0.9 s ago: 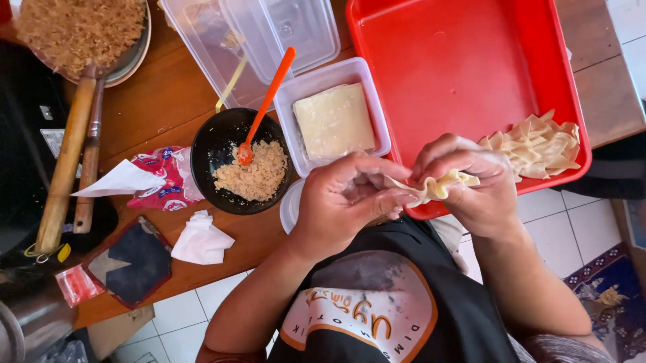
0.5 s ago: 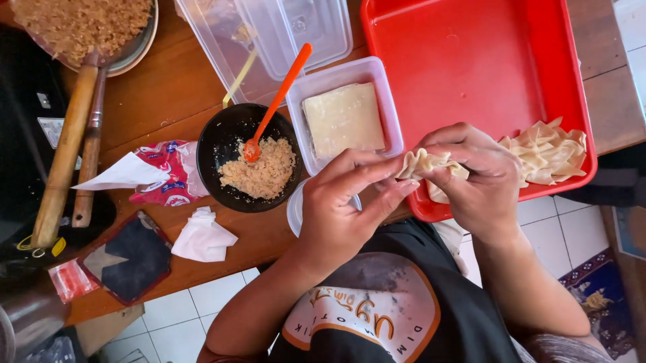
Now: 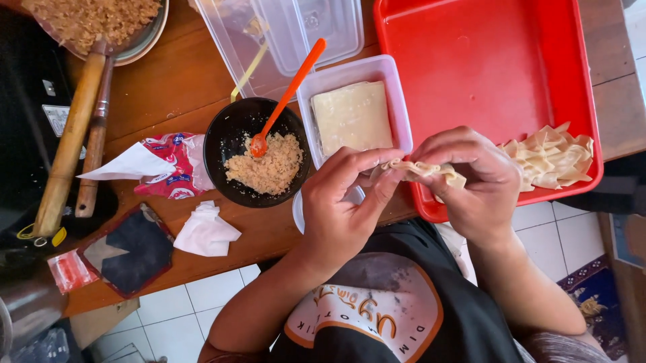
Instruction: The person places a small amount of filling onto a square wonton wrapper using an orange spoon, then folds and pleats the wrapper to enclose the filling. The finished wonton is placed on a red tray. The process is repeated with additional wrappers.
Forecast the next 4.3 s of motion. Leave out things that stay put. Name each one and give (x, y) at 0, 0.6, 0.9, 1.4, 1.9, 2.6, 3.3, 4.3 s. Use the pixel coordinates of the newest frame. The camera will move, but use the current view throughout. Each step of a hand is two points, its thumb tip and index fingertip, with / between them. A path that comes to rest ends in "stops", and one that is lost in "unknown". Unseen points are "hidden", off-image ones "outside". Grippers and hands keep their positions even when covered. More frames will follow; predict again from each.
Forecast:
pleated filled wonton: (422, 170) (418, 158) (418, 155) (448, 153) (463, 182) (470, 180) (474, 179) hidden
left hand: (400, 172)/(400, 152) (401, 165)/(400, 145) (407, 166)/(406, 146) (451, 168)/(457, 133) (441, 178)/(453, 166) (446, 177)/(455, 168) (443, 181)/(477, 155) (207, 237)/(205, 217)
right hand: (414, 171)/(424, 162) (419, 162)/(430, 142) (428, 155)/(423, 152) (458, 164)/(461, 144) (449, 194)/(461, 182) (487, 177)/(506, 167) (475, 183)/(486, 166) (243, 236)/(238, 230)

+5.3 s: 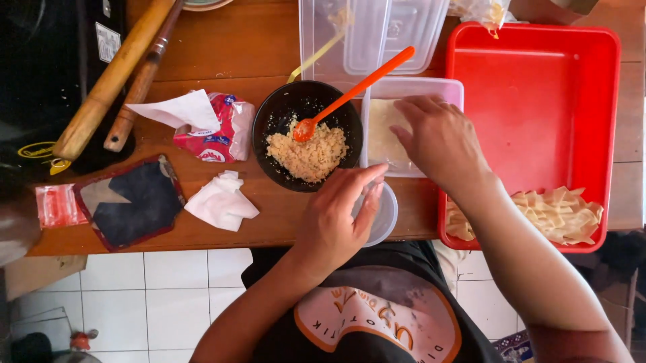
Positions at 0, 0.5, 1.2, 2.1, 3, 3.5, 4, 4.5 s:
square wonton wrapper: (394, 133) (394, 133) (394, 133) (390, 132) (406, 132) (351, 168) (362, 181) (300, 190)
left hand: (379, 186)/(391, 164) (373, 178)/(385, 152) (380, 167)/(385, 139) (378, 172)/(383, 143) (387, 179)/(398, 166) (295, 138)/(355, 113) (312, 157)/(357, 141) (250, 158)/(306, 135)
right hand: (398, 129)/(399, 110) (389, 125)/(396, 109) (393, 118)/(396, 110) (393, 116)/(399, 113) (431, 119)/(436, 113) (369, 210)/(362, 159) (376, 156)/(374, 154) (326, 241)/(304, 212)

